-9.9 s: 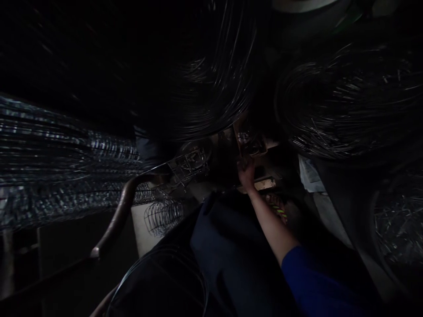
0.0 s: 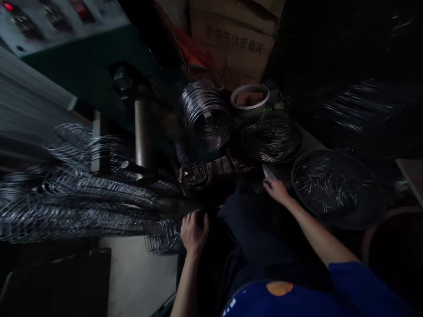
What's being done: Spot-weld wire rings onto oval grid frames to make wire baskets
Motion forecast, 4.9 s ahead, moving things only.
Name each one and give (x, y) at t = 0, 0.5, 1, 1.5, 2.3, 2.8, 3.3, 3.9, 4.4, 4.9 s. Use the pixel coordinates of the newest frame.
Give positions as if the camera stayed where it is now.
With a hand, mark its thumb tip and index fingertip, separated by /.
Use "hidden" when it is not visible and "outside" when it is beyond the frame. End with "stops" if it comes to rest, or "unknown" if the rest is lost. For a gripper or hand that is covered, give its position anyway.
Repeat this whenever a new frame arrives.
oval wire grid frame: hidden hidden hidden hidden hidden (194, 226) (224, 238) (222, 240) (221, 241) (223, 235)
left hand: (205, 215)/(200, 211) (211, 224)/(207, 219) (212, 224)/(207, 221) (200, 224)/(198, 220) (155, 248)/(152, 244) (100, 160)/(112, 156) (67, 177)/(83, 170) (146, 260)/(150, 248) (173, 277)/(183, 253) (176, 263)/(185, 248)
right hand: (266, 182)/(263, 179) (254, 202)/(249, 195) unknown

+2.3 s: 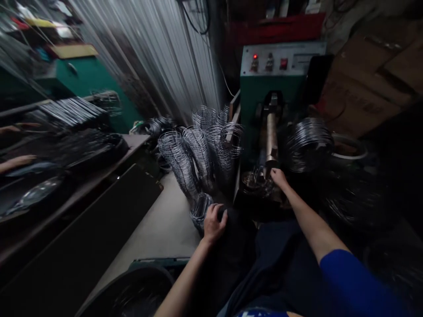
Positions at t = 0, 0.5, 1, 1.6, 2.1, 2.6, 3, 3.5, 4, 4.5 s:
oval wire grid frame: hidden (268, 213) (266, 246) (264, 246) (263, 246) (268, 242) (269, 241) (267, 247) (265, 250) (266, 252)
oval wire ring: hidden hidden hidden hidden hidden (305, 240) (273, 246) (271, 248) stops
left hand: (224, 208)/(223, 204) (237, 136)/(239, 137) (226, 136)/(228, 136) (211, 212)/(213, 206) (239, 236)/(241, 227) (245, 228)/(245, 224) (244, 240)/(243, 230) (244, 232)/(246, 229) (242, 240)/(242, 229) (242, 241)/(242, 230)
right hand: (268, 166)/(271, 175) (291, 199)/(295, 214) (296, 263)/(297, 263) (316, 144)/(314, 142) (328, 142)/(319, 142) (346, 214)/(341, 212) (301, 238)/(296, 231) (299, 242)/(292, 233) (298, 247)/(291, 235) (298, 247)/(291, 235)

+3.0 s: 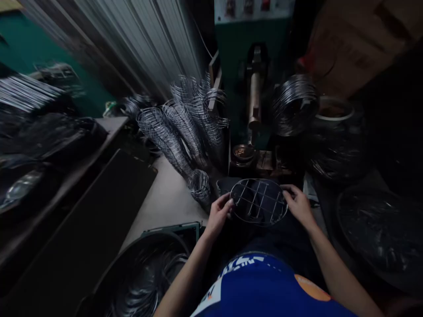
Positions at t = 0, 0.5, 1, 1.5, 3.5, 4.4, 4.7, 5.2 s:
oval wire grid frame: (258, 201) (256, 205) (255, 207) (256, 208) (260, 206) (261, 209) (259, 208) (264, 205)
oval wire ring: (260, 201) (258, 204) (256, 205) (257, 206) (237, 191) (260, 205) stops
left hand: (233, 199)/(233, 193) (233, 194)/(235, 191) (233, 200)/(232, 193) (232, 201)/(232, 193) (206, 203)/(206, 188) (237, 205)/(238, 194) (236, 203)/(238, 193) (217, 203)/(215, 197)
right hand: (283, 192)/(279, 188) (282, 196)/(276, 191) (281, 200)/(276, 192) (281, 200)/(276, 192) (288, 199)/(287, 184) (284, 207)/(281, 196) (284, 205)/(280, 195) (282, 203)/(281, 192)

